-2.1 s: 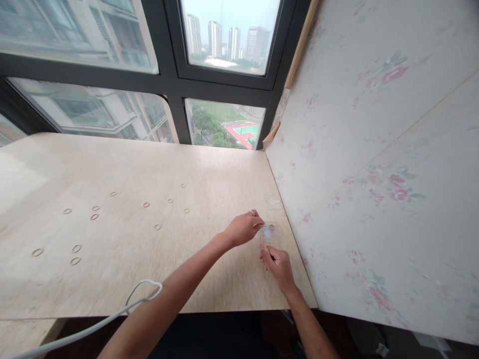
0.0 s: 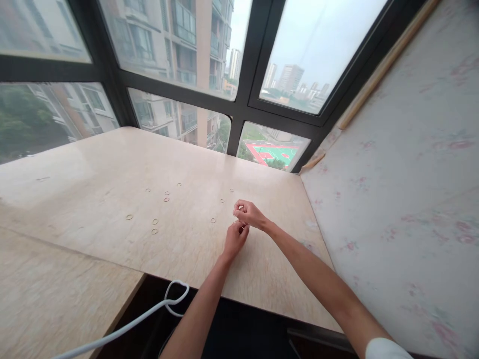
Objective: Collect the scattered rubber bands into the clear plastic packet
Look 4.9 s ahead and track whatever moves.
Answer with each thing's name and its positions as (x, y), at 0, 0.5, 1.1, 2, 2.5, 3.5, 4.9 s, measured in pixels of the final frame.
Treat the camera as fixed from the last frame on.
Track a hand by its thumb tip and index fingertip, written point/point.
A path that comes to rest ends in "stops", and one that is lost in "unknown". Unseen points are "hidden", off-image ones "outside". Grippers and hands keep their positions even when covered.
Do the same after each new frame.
red rubber band: (235, 212) (308, 237) (316, 244) hidden hidden hidden hidden
red rubber band: (166, 200) (166, 200) (166, 200) (166, 200) (167, 202) (168, 204) (311, 241)
left hand: (246, 226)/(250, 230) (252, 225)/(254, 227) (252, 225)/(253, 226) (251, 229)/(254, 230) (181, 201)/(183, 199) (171, 205)/(167, 207) (316, 242)/(314, 243)
right hand: (233, 213)/(236, 214) (309, 235)/(309, 238) (320, 242)/(318, 243) (305, 264)/(300, 263) (307, 266)/(304, 280) (309, 265)/(312, 287) (316, 262)/(317, 282)

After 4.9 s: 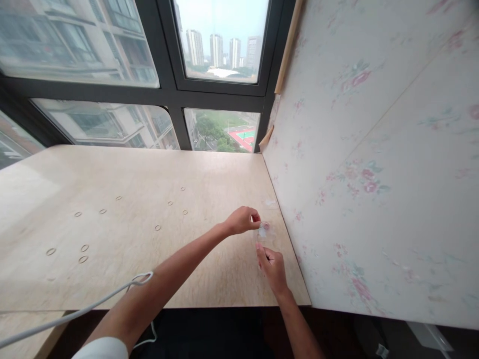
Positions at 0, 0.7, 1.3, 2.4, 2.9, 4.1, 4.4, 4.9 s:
left hand: (260, 224)/(259, 226) (241, 215)/(242, 217) (209, 231)/(211, 234) stops
right hand: (258, 247)/(261, 267) (258, 247)/(261, 267) (275, 237)/(277, 235) (279, 223)/(279, 225) (274, 205)/(273, 209) (275, 225)/(275, 223) (273, 235)/(272, 233) (265, 224)/(264, 212)

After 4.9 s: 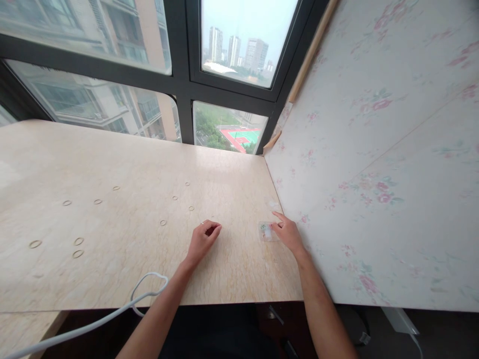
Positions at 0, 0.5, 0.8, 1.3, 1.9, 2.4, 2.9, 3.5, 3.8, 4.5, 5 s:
brownish rubber band: (97, 201) (97, 201) (97, 201) (97, 201) (97, 201) (97, 201) (104, 207) (154, 215) (236, 204) (270, 231) hidden
right hand: (274, 224)/(271, 213) (280, 222)/(277, 214) (281, 208)/(279, 209) (253, 197)/(257, 187) (164, 201)/(164, 200) (108, 207)/(101, 203) (96, 208)/(103, 209) (150, 216)/(151, 214) (230, 207)/(231, 208) (272, 233)/(271, 235) (259, 268)/(258, 268)

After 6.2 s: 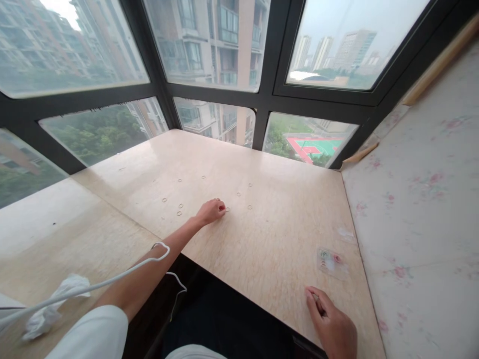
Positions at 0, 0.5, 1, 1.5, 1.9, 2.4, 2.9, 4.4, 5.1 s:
tan rubber band: (227, 209) (228, 211) (238, 215) (320, 250) (329, 257) (330, 257) hidden hidden hidden
tan rubber band: (238, 193) (238, 193) (238, 193) (238, 193) (238, 193) (238, 193) (238, 193) (249, 201) (338, 270)
left hand: (225, 211)/(226, 214) (228, 211)/(228, 212) (238, 214)/(237, 216) (320, 250)/(321, 252) (327, 260)/(329, 262) (329, 261)/(329, 260) (278, 235)/(282, 236) (256, 226)/(259, 226) (261, 225)/(263, 227)
right hand: (312, 295)/(309, 291) (314, 293)/(309, 290) (316, 293)/(310, 290) (319, 293)/(312, 289) (320, 294)/(312, 290) (319, 295)/(312, 291) (314, 287)/(309, 287) (248, 200)/(248, 200) (341, 272)/(338, 275)

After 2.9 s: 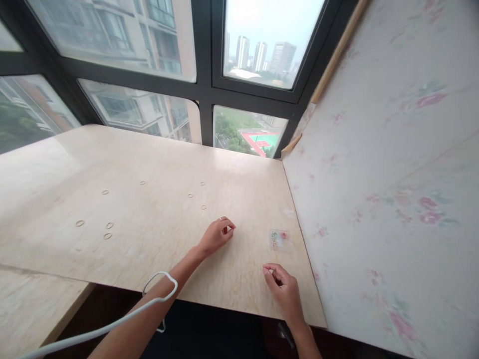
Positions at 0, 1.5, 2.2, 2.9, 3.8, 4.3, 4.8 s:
tan rubber band: (190, 195) (200, 203) (282, 247) (245, 236) (277, 234) hidden hidden
left hand: (231, 230)/(234, 231) (207, 228)/(211, 228) (212, 226)/(215, 227) (213, 225)/(215, 227) (213, 225)/(215, 226) (212, 222)/(214, 224) (201, 185)/(200, 182)
right hand: (264, 270)/(261, 271) (197, 202)/(198, 201) (283, 248)/(282, 251) (255, 244)/(253, 240) (280, 236)/(280, 237) (276, 253)/(274, 253) (265, 262)/(263, 261)

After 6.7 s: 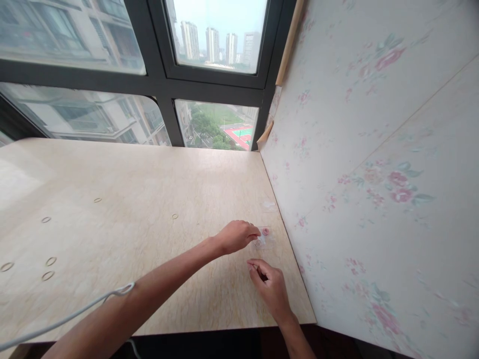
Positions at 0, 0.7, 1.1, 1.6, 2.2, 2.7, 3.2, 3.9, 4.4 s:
yellow rubber band: (175, 216) (175, 216) (175, 216) (174, 219) (178, 223) (222, 232) (261, 240) (267, 240) (270, 239)
left hand: (257, 236)/(260, 240) (185, 253)/(189, 256) (163, 252)/(169, 254) (163, 255)/(170, 255) (163, 252)/(170, 253) (164, 252)/(171, 253) (167, 251)/(173, 251) (176, 248)/(177, 248) (177, 248)/(178, 248)
right hand: (251, 266)/(246, 265) (247, 271)/(247, 268) (199, 259)/(203, 255) (167, 219)/(172, 218) (174, 222)/(174, 223) (216, 231)/(219, 237) (259, 242)/(263, 249) (267, 240)/(268, 241) (270, 241)/(270, 241)

